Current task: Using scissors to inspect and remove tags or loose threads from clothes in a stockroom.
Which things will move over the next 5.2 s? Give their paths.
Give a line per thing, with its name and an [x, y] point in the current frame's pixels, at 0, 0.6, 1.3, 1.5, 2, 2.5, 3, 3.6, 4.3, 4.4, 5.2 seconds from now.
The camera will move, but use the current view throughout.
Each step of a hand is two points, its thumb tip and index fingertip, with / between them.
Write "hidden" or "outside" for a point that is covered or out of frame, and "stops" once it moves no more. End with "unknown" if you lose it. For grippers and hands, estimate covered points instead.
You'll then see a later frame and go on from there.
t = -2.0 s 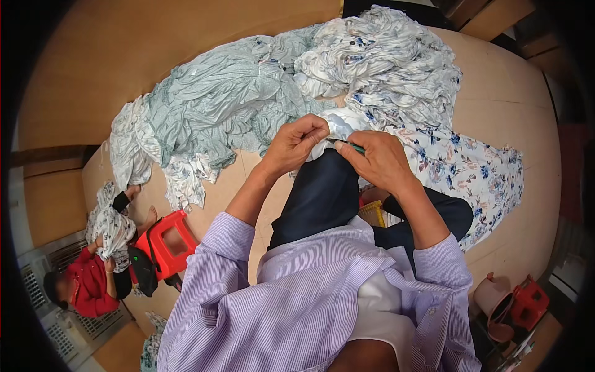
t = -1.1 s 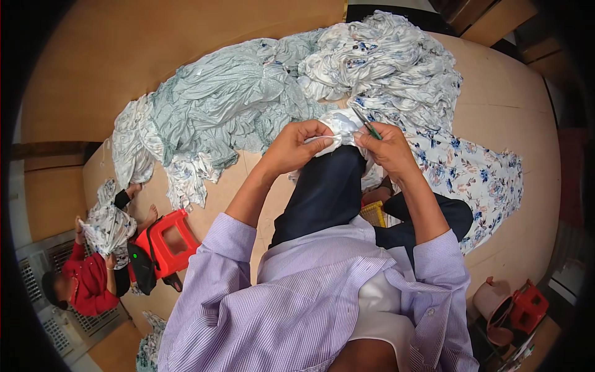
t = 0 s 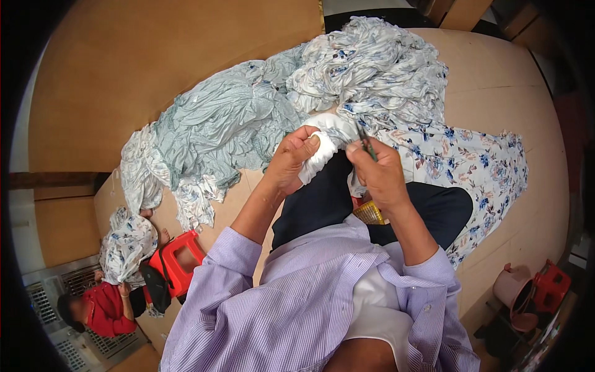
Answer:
green-handled thread snips: [365, 141] [365, 143] [388, 145] [388, 146] [362, 145] [306, 148] [319, 147] [324, 171] [345, 159] [347, 166] [349, 157]
white floral garment: [331, 139] [326, 141] [320, 155] [317, 155] [309, 154] [309, 145] [308, 153] [312, 150] [310, 162] [308, 172] [314, 175]
left hand: [318, 141]/[324, 135] [339, 167]/[337, 151] [271, 181]/[266, 177] [263, 175]/[257, 170] [268, 168]/[263, 158] [292, 172]/[292, 167] [288, 163]/[292, 163] [287, 161]/[291, 160] [270, 181]/[274, 185] [279, 205]/[279, 209] [293, 207]/[297, 215]
right hand: [352, 152]/[349, 155] [356, 151]/[353, 147] [376, 148]/[376, 150] [376, 148]/[375, 151] [345, 152]/[345, 147] [296, 160]/[298, 158] [319, 156]/[323, 162] [316, 176]/[326, 181] [346, 168]/[345, 156] [350, 175]/[347, 164] [348, 161]/[350, 156]

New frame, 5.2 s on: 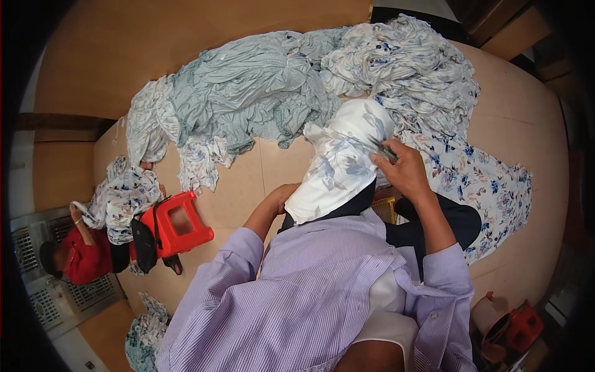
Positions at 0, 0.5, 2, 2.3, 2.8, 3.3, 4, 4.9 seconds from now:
green-handled thread snips: [385, 151] [430, 148] [405, 125] [387, 113] [409, 168] [406, 144] [406, 125] [404, 124]
white floral garment: [339, 160] [336, 153] [345, 148] [348, 147] [352, 152] [347, 156] [337, 149] [342, 158]
left hand: [306, 187]/[308, 196] [252, 141]/[258, 142] [325, 118]/[321, 124] [326, 170]/[315, 172] [316, 213]/[304, 212] [298, 129]/[313, 148] [257, 99]/[258, 98] [270, 143]/[267, 137]
right hand: [383, 155]/[385, 150] [416, 147]/[417, 150] [392, 128]/[394, 128] [381, 122]/[386, 124] [400, 174]/[398, 178] [397, 149]/[395, 154] [398, 130]/[399, 138] [394, 127]/[396, 126]

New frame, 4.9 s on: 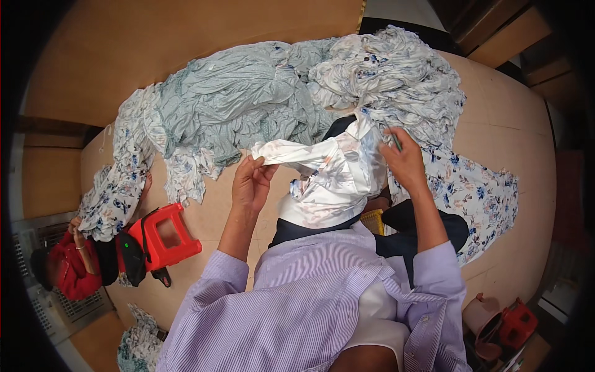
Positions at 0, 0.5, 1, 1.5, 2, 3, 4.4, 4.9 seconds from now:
green-handled thread snips: [394, 140] [373, 137] [385, 163] [394, 168] [358, 144] [345, 146] [346, 162] [338, 167]
white floral garment: [333, 175] [322, 176] [328, 176] [333, 170] [329, 183] [332, 192] [344, 199] [334, 199]
left hand: [261, 160]/[259, 154] [258, 165]/[252, 155] [300, 145]/[300, 137] [315, 128]/[315, 122] [310, 152]/[312, 146] [311, 161]/[313, 134] [307, 162]/[310, 159] [307, 154]/[310, 156]
right hand: [385, 144]/[386, 142] [364, 145]/[370, 139] [376, 169]/[380, 168] [379, 169]/[382, 166] [339, 152]/[340, 142] [331, 158]/[329, 155] [332, 157]/[331, 162] [335, 169]/[332, 169]

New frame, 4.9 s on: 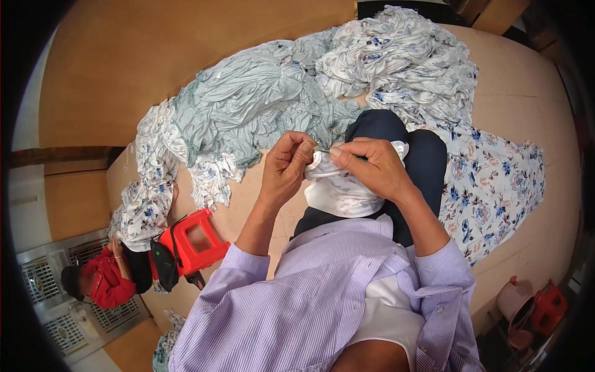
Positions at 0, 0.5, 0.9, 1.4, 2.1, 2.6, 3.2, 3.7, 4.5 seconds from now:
green-handled thread snips: [342, 153] [339, 155] [342, 156] [369, 148] [366, 125] [380, 118] [409, 112] [417, 103] [407, 87]
white floral garment: [342, 186] [342, 188] [341, 189] [342, 178] [310, 168] [323, 165] [335, 158] [355, 153] [362, 146]
left hand: [309, 144]/[313, 145] [313, 146]/[318, 146] [316, 149]/[317, 148] [296, 161]/[291, 153] [144, 161]/[138, 159] [214, 162]/[210, 161] [227, 174]/[222, 175] [272, 163]/[265, 161] [357, 94]/[366, 89]
right hand: [338, 155]/[337, 156] [336, 161]/[341, 163] [341, 162]/[344, 162] [368, 160]/[370, 150] [361, 137]/[363, 130] [373, 137]/[380, 129] [393, 115]/[402, 125] [401, 110]/[408, 112] [387, 101]/[398, 106]

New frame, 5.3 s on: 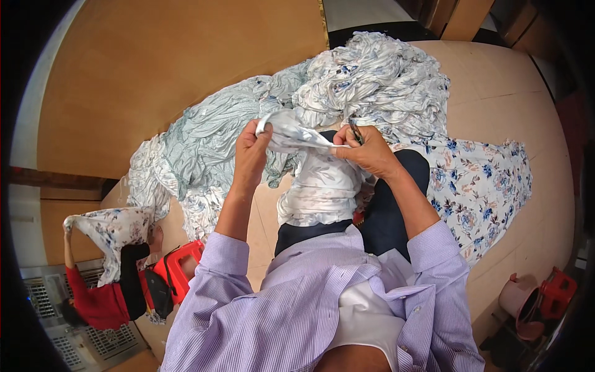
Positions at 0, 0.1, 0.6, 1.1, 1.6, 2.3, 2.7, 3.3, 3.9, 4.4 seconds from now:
green-handled thread snips: [355, 132] [355, 135] [374, 133] [390, 142] [393, 117] [416, 99] [367, 117] [362, 126] [379, 139] [353, 150]
white floral garment: [318, 173] [318, 173] [325, 186] [333, 183] [316, 158] [304, 178] [327, 185] [330, 177] [319, 181] [319, 193]
left hand: [271, 132]/[274, 122] [278, 134]/[276, 119] [330, 156]/[346, 141] [314, 137]/[335, 127] [223, 113]/[239, 69] [147, 192]/[148, 177] [252, 183]/[248, 171] [337, 127]/[343, 117] [246, 172]/[247, 164] [330, 167]/[327, 145]
right hand: [338, 155]/[361, 151] [337, 157]/[360, 153] [353, 160]/[381, 153] [364, 174]/[391, 165] [376, 126]/[381, 130] [407, 105]/[408, 108] [365, 122]/[370, 123] [359, 135]/[365, 135] [370, 148]/[370, 143] [344, 159]/[351, 156]

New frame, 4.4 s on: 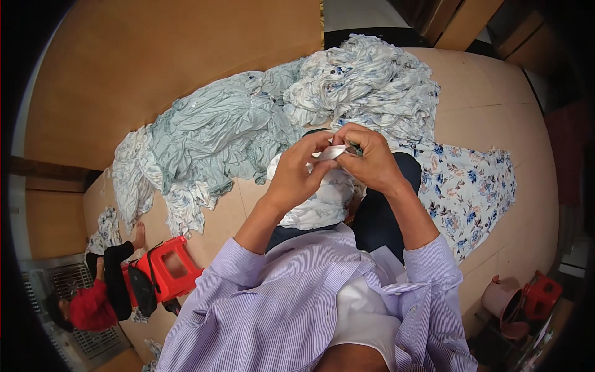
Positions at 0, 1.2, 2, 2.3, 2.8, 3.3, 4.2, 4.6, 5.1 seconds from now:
green-handled thread snips: [352, 150] [401, 150] [388, 192] [389, 193] [392, 190] [393, 185] [408, 176] [406, 180] [391, 194]
white floral garment: [316, 191] [325, 189] [321, 189] [325, 188] [330, 185] [327, 189] [334, 192] [328, 192] [327, 190]
left hand: [328, 166]/[326, 144] [340, 168]/[344, 152] [330, 177]/[329, 174] [331, 170]/[331, 170] [333, 179]/[334, 177] [357, 182]/[365, 172] [346, 176]/[346, 167] [350, 197]/[358, 178] [355, 197]/[362, 180]
right hand: [343, 159]/[350, 156] [368, 152]/[383, 163] [358, 195]/[372, 207] [362, 194]/[381, 203] [360, 188]/[381, 202] [365, 183]/[385, 194] [370, 180]/[395, 190] [370, 182]/[394, 193] [366, 186]/[389, 202]

